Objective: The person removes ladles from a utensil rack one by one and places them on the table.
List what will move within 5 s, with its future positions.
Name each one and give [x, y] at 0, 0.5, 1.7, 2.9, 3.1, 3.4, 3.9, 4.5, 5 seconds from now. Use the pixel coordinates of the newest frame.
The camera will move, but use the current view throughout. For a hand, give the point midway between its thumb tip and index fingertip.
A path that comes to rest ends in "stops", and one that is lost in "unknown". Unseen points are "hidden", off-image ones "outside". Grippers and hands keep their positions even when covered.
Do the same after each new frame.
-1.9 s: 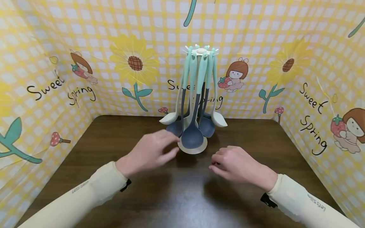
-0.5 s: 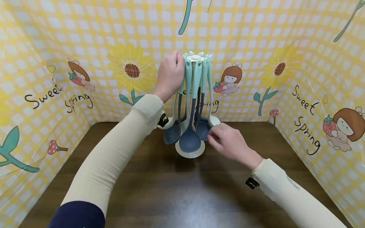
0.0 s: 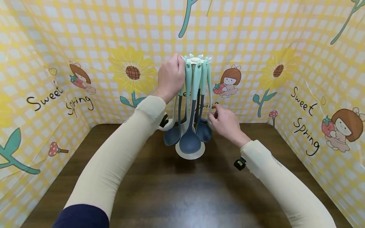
white ladle with mint handle: [211, 99] [211, 97] [248, 122] [247, 146] [246, 146] [245, 147] [251, 147] [264, 145] [270, 145]
right hand: [203, 110] [203, 109] [239, 125] [242, 143] [243, 141] [238, 144] [245, 149] [259, 148] [264, 148]

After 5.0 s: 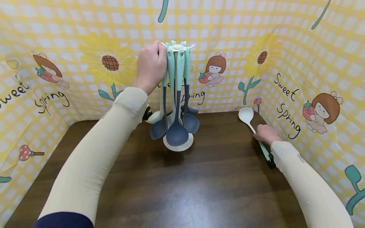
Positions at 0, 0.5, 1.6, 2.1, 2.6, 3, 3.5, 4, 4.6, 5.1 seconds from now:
dark blue ladle with mint handle: [187, 96] [187, 96] [187, 96] [187, 95] [191, 94] [194, 95] [200, 95] [211, 99] [221, 119] [223, 126]
right hand: [249, 136] [246, 132] [181, 109] [180, 108] [183, 109] [186, 111] [194, 111] [203, 114] [216, 125] [216, 127]

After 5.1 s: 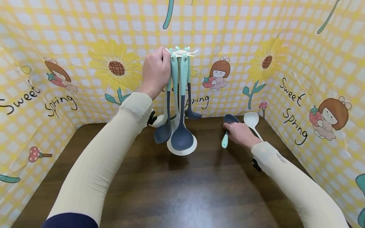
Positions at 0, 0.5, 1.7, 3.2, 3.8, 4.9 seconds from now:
dark blue ladle with mint handle: [228, 130] [231, 135] [235, 143] [244, 141] [240, 125] [240, 125]
right hand: [220, 131] [223, 131] [226, 136] [235, 141] [228, 130] [175, 116]

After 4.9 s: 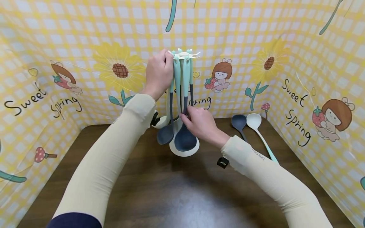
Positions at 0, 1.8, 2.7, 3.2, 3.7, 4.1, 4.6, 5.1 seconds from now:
dark blue ladle with mint handle: [185, 106] [219, 131] [221, 139] [225, 144] [226, 145] [229, 145] [231, 145] [233, 147]
right hand: [177, 116] [212, 136] [215, 137] [217, 138] [217, 142] [219, 143] [219, 140] [203, 123]

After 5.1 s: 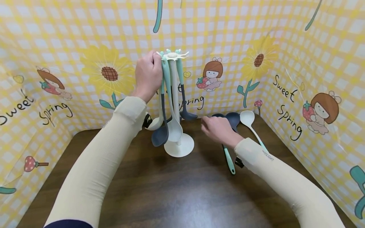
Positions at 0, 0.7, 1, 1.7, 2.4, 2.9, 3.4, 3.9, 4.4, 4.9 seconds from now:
dark blue ladle with mint handle: [183, 92] [183, 91] [184, 91] [187, 88] [196, 102] [197, 118] [202, 134] [208, 142] stops
right hand: [196, 123] [176, 100] [177, 98] [180, 94] [190, 108] [193, 123] [196, 134] [201, 140] stops

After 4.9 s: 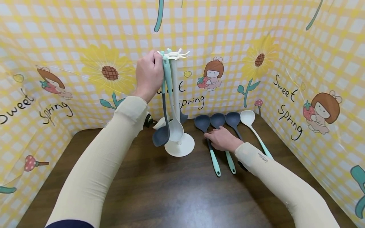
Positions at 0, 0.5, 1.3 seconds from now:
right hand: [201, 139] [191, 117] [173, 57]

